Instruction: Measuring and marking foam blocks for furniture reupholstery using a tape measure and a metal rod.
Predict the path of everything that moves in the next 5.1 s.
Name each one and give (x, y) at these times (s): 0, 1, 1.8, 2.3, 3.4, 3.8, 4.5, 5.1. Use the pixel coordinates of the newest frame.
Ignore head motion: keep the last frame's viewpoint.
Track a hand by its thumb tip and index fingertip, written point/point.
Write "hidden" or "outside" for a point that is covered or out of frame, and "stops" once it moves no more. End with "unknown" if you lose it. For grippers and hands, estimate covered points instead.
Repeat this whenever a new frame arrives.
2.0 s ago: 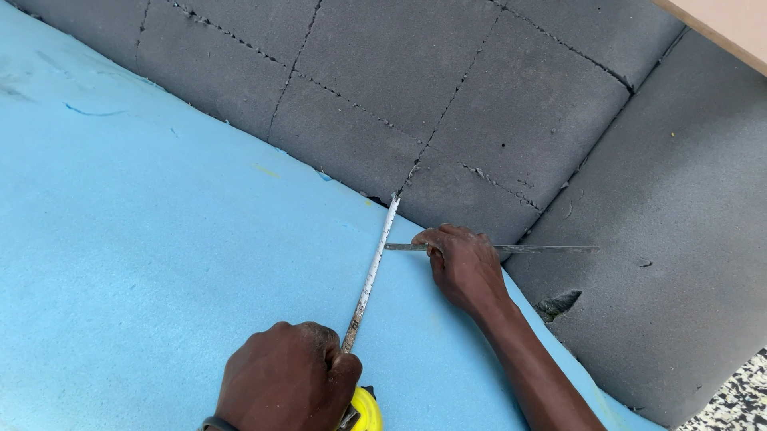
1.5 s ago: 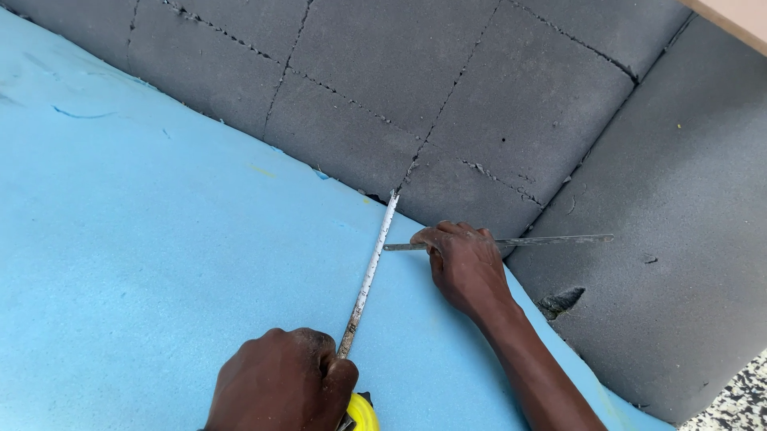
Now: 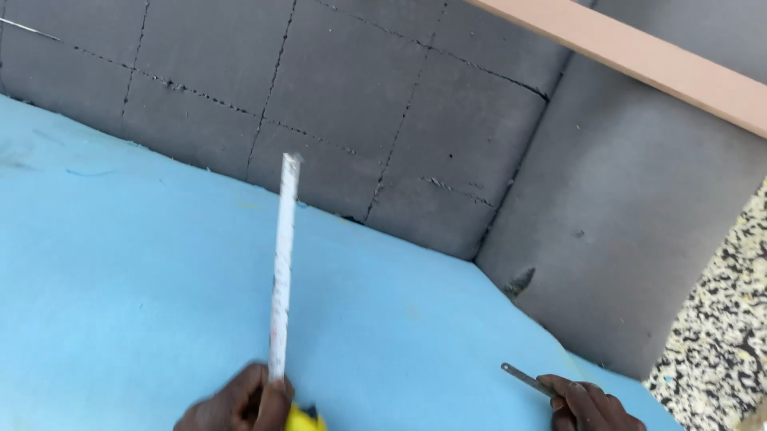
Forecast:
thin flat metal rod: (569, 401) outside (619, 416) outside outside outside outside outside
right hand: (561, 395)/(538, 372) (562, 402)/(550, 381) (555, 392)/(550, 374) outside outside outside outside outside

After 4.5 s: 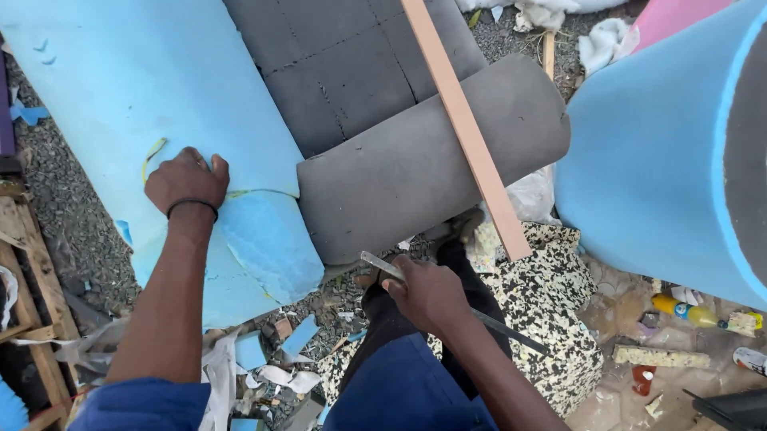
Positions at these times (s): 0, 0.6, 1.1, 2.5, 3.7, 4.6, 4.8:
yellow tape measure: (201, 168) (195, 174) (278, 197) (382, 194) (436, 149) (424, 189) (409, 177)
thin flat metal rod: (455, 304) (478, 264) (544, 242) hidden (449, 127) (461, 62) (501, 77)
long peach wooden plank: (449, 90) (449, 90) (441, 61) hidden outside stops
left hand: (216, 157)/(203, 172) (217, 169)/(203, 184) (299, 190)/(289, 205) (395, 176)/(391, 191) (442, 124)/(416, 129) (426, 172)/(426, 175) (418, 162)/(417, 167)
right hand: (390, 275)/(396, 261) (411, 236)/(417, 222) (515, 247)/(529, 240) unknown

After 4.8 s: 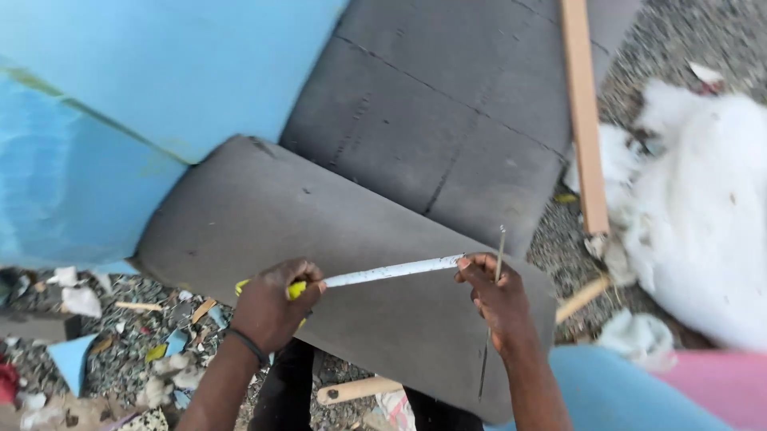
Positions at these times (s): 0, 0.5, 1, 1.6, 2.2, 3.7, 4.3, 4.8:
yellow tape measure: (296, 290) (404, 254) (414, 266) (413, 268) (426, 218) (417, 221) (389, 208) (392, 209)
thin flat metal rod: (493, 311) (514, 366) (531, 410) (563, 352) (594, 295) (547, 266) (549, 265) (550, 255)
left hand: (324, 286)/(319, 289) (419, 256)/(416, 257) (430, 259)/(421, 254) (430, 261)/(420, 256) (438, 225)/(438, 221) (440, 221)/(438, 219) (411, 212)/(412, 209) (411, 212)/(413, 210)
right hand: (464, 262)/(458, 274) (571, 372)/(568, 369) (531, 393)/(523, 372) (601, 390)/(551, 369) (598, 299)/(598, 287) (532, 265)/(530, 263) (535, 265)/(532, 264) (542, 255)/(541, 257)

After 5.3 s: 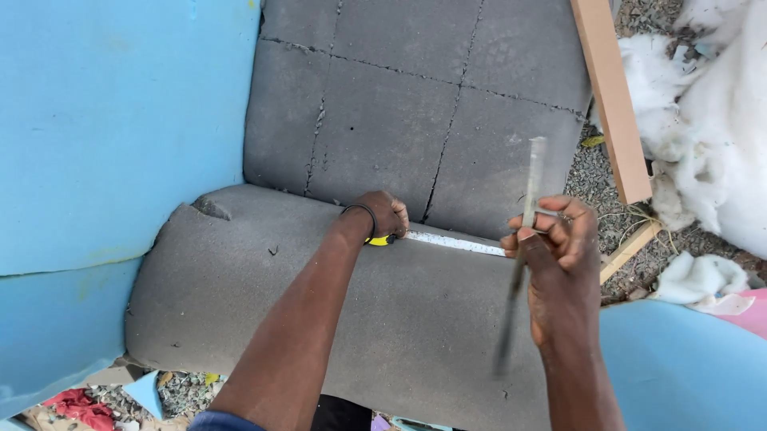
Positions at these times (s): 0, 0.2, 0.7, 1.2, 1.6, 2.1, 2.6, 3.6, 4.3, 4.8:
yellow tape measure: (380, 239) (380, 239) (383, 234) (380, 231) (380, 233) (383, 232) (385, 230) (382, 227) (392, 248) (376, 329)
thin flat metal rod: (520, 254) (484, 286) (509, 235) (545, 240) (531, 214) (514, 226) (533, 222) (535, 235) (719, 377) outside
left hand: (404, 237)/(407, 232) (404, 237)/(407, 233) (407, 232)/(410, 227) (404, 230)/(405, 229) (406, 230)/(408, 227) (407, 231)/(409, 226) (408, 226)/(409, 221) (405, 222)/(407, 217) (410, 253)/(410, 258) (393, 332)/(396, 332)
right hand: (528, 231)/(541, 207) (520, 243)/(510, 224) (507, 221)/(489, 236) (473, 221)/(465, 226) (460, 224)/(456, 224) (453, 225)/(448, 224) (458, 231)/(448, 227) (457, 237)/(444, 231) (709, 325)/(698, 300) outside/(686, 407)

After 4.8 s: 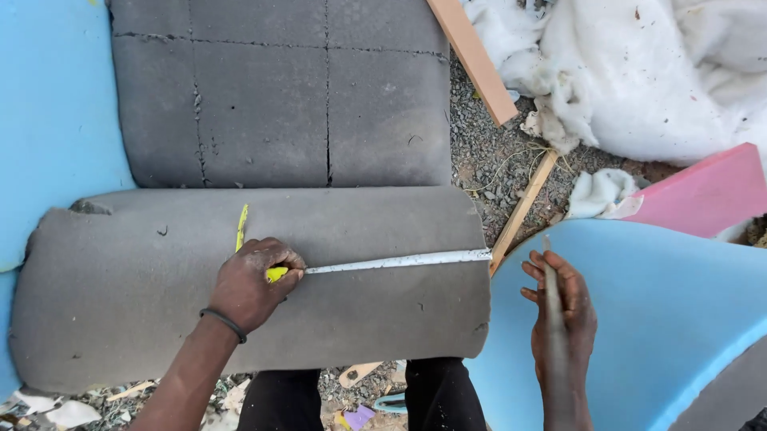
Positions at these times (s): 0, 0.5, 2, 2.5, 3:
thin flat metal rod: (556, 329) (519, 328) (346, 377) (346, 392) (341, 397)
right hand: (544, 275)/(548, 255) (520, 275)/(533, 261) (333, 317)/(337, 317) (335, 334)/(337, 332) (331, 338)/(330, 344)

